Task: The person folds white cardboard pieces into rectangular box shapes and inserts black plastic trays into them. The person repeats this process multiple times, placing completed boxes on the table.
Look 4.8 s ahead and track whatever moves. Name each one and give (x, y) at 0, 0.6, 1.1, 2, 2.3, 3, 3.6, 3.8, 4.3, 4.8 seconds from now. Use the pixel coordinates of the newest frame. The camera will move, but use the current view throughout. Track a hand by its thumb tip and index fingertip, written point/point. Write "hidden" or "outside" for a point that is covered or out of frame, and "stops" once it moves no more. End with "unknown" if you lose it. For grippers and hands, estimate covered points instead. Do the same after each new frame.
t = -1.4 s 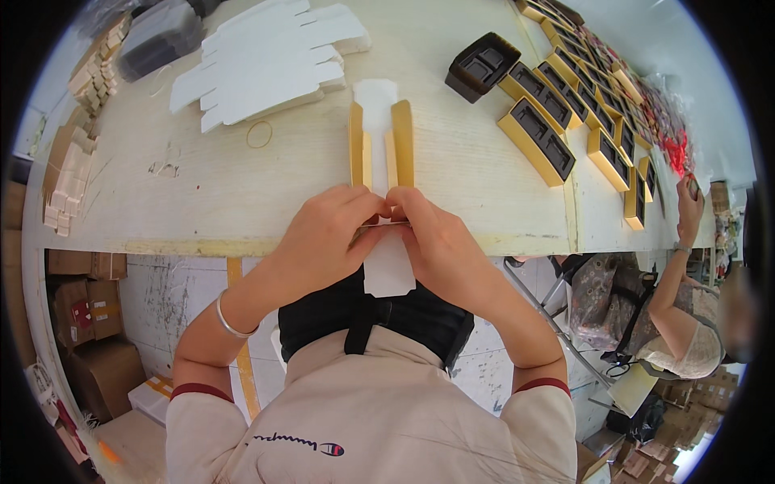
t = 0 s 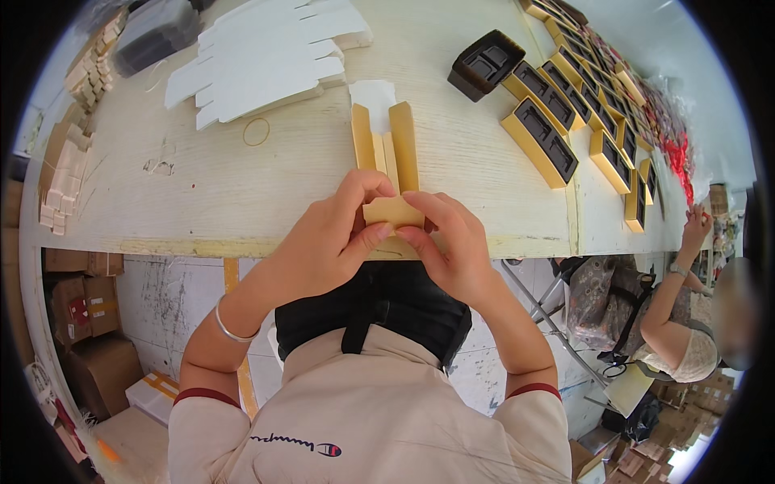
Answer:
gold and white cardboard box: (386, 175) (387, 174) (392, 177) (396, 177) (407, 204) (391, 192) (387, 182) (380, 191) (382, 190) (387, 187)
left hand: (382, 226)/(382, 191) (391, 231)/(392, 194) (378, 242)/(379, 236) (369, 250)/(366, 239) (371, 257)/(358, 231) (362, 263)/(370, 239) (392, 245)/(392, 231) (381, 251)/(380, 246) (379, 245)/(380, 223) (379, 250)/(372, 237)
right hand: (403, 227)/(406, 191) (403, 237)/(406, 210) (418, 246)/(408, 231) (405, 253)/(410, 241) (387, 265)/(382, 247) (442, 240)/(421, 218) (414, 246)/(411, 229) (428, 268)/(404, 235) (400, 247)/(403, 233) (395, 250)/(394, 230)

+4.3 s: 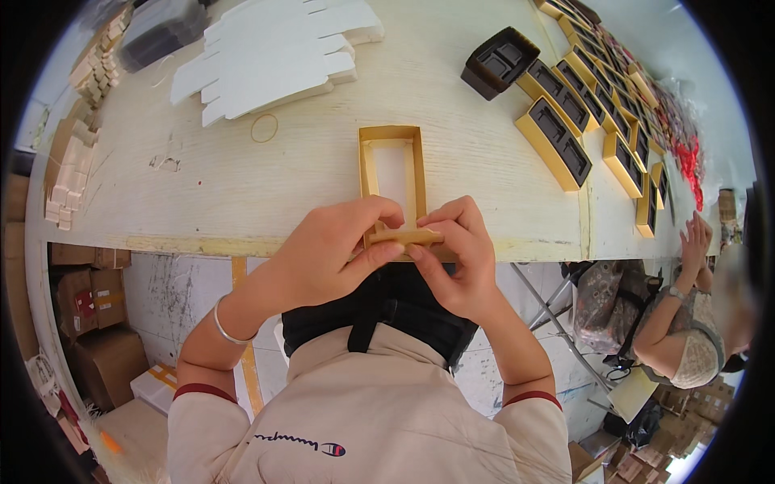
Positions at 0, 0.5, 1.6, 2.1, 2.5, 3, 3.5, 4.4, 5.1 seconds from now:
gold and white cardboard box: (394, 190) (398, 186) (404, 195) (401, 198) (430, 202) (463, 208) (450, 225) (412, 207) (424, 206)
black plastic tray: (501, 59) (501, 59) (504, 57) (555, 47) (413, 193) (449, 214) (452, 210) (412, 200) (423, 201)
left hand: (389, 246)/(391, 223) (390, 250)/(382, 238) (388, 239)/(394, 169) (398, 237)/(375, 130) (381, 224)/(416, 151) (434, 259)/(434, 178) (437, 252)/(438, 192) (373, 243)/(413, 208) (382, 247)/(408, 184)
right hand: (410, 248)/(414, 234) (406, 251)/(405, 231) (494, 85)/(503, 87) (625, 86)/(607, 76) (484, 220)/(479, 183) (485, 225)/(496, 174) (490, 223)/(488, 182) (463, 224)/(452, 203) (461, 233)/(471, 200)

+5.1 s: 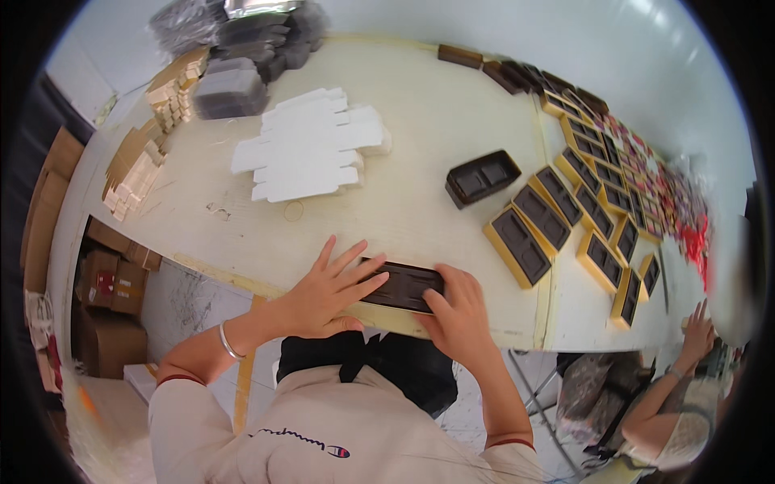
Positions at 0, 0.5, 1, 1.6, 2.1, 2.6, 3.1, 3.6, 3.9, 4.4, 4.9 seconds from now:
gold and white cardboard box: (401, 289) (491, 254) (580, 165) stops
black plastic tray: (401, 286) (493, 250) (583, 159) stops
gold and white cardboard box: (305, 144) (307, 134) (300, 141) (380, 278) (393, 287) (401, 281) (397, 303) (408, 281) (410, 295) (404, 297) (408, 283)
left hand: (360, 313)/(383, 271) (279, 185)/(283, 172) (254, 185)/(263, 172) (382, 328)/(381, 307) (365, 341)/(377, 326) (379, 313)/(386, 305) (399, 280)/(418, 285) (384, 308)/(387, 298) (384, 319)/(390, 305) (370, 275)/(371, 254) (371, 304)/(396, 300)
right hand: (426, 314)/(433, 289) (499, 283)/(513, 255) (534, 212)/(566, 173) (413, 321)/(420, 299) (407, 342)/(405, 326) (406, 324)/(415, 306) (416, 367)/(412, 338) (406, 313)/(418, 298) (411, 339)/(412, 318) (420, 327)/(413, 319) (413, 337)/(409, 322)

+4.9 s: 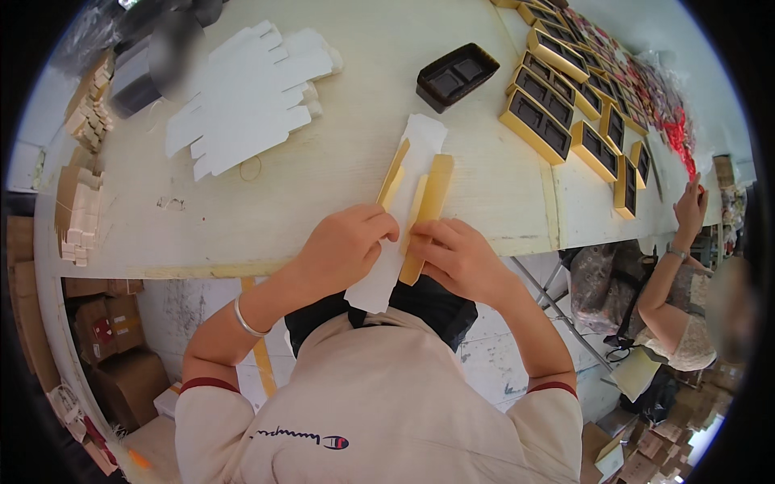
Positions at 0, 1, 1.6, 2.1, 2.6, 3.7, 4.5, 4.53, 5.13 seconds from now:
gold and white cardboard box: (403, 208) (395, 204) (394, 195) (401, 191) (408, 205) (410, 204) (419, 197) stops
left hand: (369, 242)/(396, 230) (395, 254)/(391, 247) (389, 246)/(393, 217) (375, 250)/(382, 242) (362, 231)/(380, 216) (408, 258)/(411, 250) (410, 243)/(418, 213) (410, 241)/(418, 208) (395, 256)/(397, 242)
right hand: (424, 265)/(416, 252) (419, 283)/(406, 250) (406, 248)/(412, 229) (416, 252)/(407, 244) (437, 235)/(428, 214) (424, 252)/(431, 249) (424, 246)/(432, 233) (423, 245)/(433, 230) (433, 253)/(427, 245)

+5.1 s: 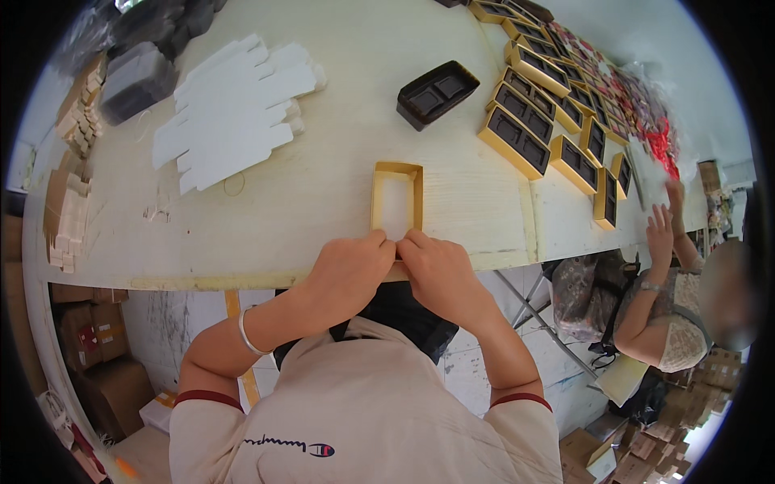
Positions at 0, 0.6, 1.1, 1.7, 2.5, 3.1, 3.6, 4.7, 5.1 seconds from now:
gold and white cardboard box: (396, 212) (382, 222) (383, 223) (383, 223) (372, 248) (365, 263) (372, 231) (528, 61) (528, 61)
black plastic tray: (438, 93) (439, 92) (465, 79) (397, 231) (375, 231) (364, 238) (372, 226) (536, 56) (536, 56)
gold and white cardboard box: (232, 113) (232, 113) (232, 113) (232, 113) (232, 113) (232, 113) (232, 113) (245, 116) (374, 215)
left hand: (375, 271)/(377, 258) (376, 264)/(372, 194) (387, 265)/(347, 167) (387, 265)/(377, 192) (351, 258)/(359, 204) (332, 263)/(361, 224) (340, 280)/(371, 232) (249, 176)/(247, 160) (372, 274)/(370, 258)
right hand: (412, 268)/(406, 260) (443, 132)/(436, 111) (454, 85)/(460, 78) (411, 164)/(387, 144) (406, 255)/(409, 221) (403, 257)/(395, 233) (404, 257)/(398, 228) (418, 210)/(432, 173) (410, 274)/(414, 260)

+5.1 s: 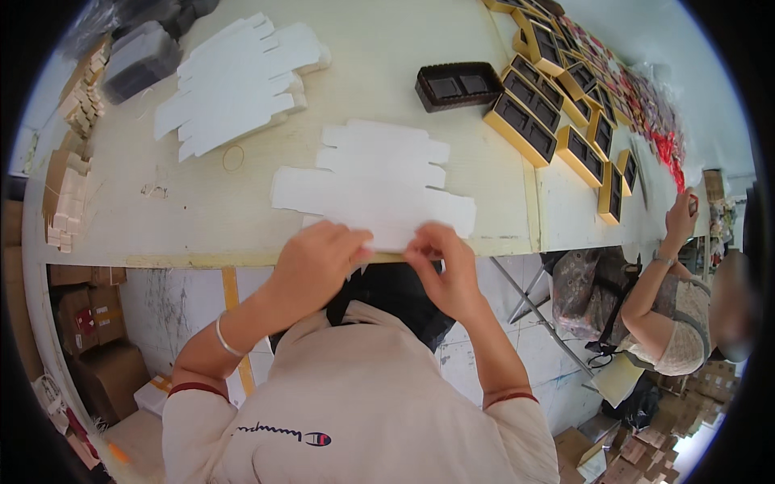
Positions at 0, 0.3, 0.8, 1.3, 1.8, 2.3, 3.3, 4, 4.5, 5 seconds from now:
gold and white cardboard box: (373, 194) (363, 198) (368, 195) (364, 223) (368, 224) (367, 224) (375, 227) (380, 205) (377, 207) (376, 196)
left hand: (370, 254)/(368, 238) (360, 243)/(362, 223) (358, 226)/(353, 205) (344, 188)/(368, 162) (360, 200)/(382, 184) (367, 205)/(378, 200) (322, 262)/(332, 253) (385, 261)/(388, 248) (379, 258)/(380, 250) (375, 244)/(376, 224)
right hand: (409, 257)/(413, 241) (393, 258)/(390, 237) (393, 231)/(398, 230) (403, 278)/(393, 262) (373, 267)/(365, 246) (369, 249)/(371, 240) (382, 283)/(385, 260) (395, 260)/(401, 251) (411, 276)/(392, 257) (393, 249)/(394, 228)

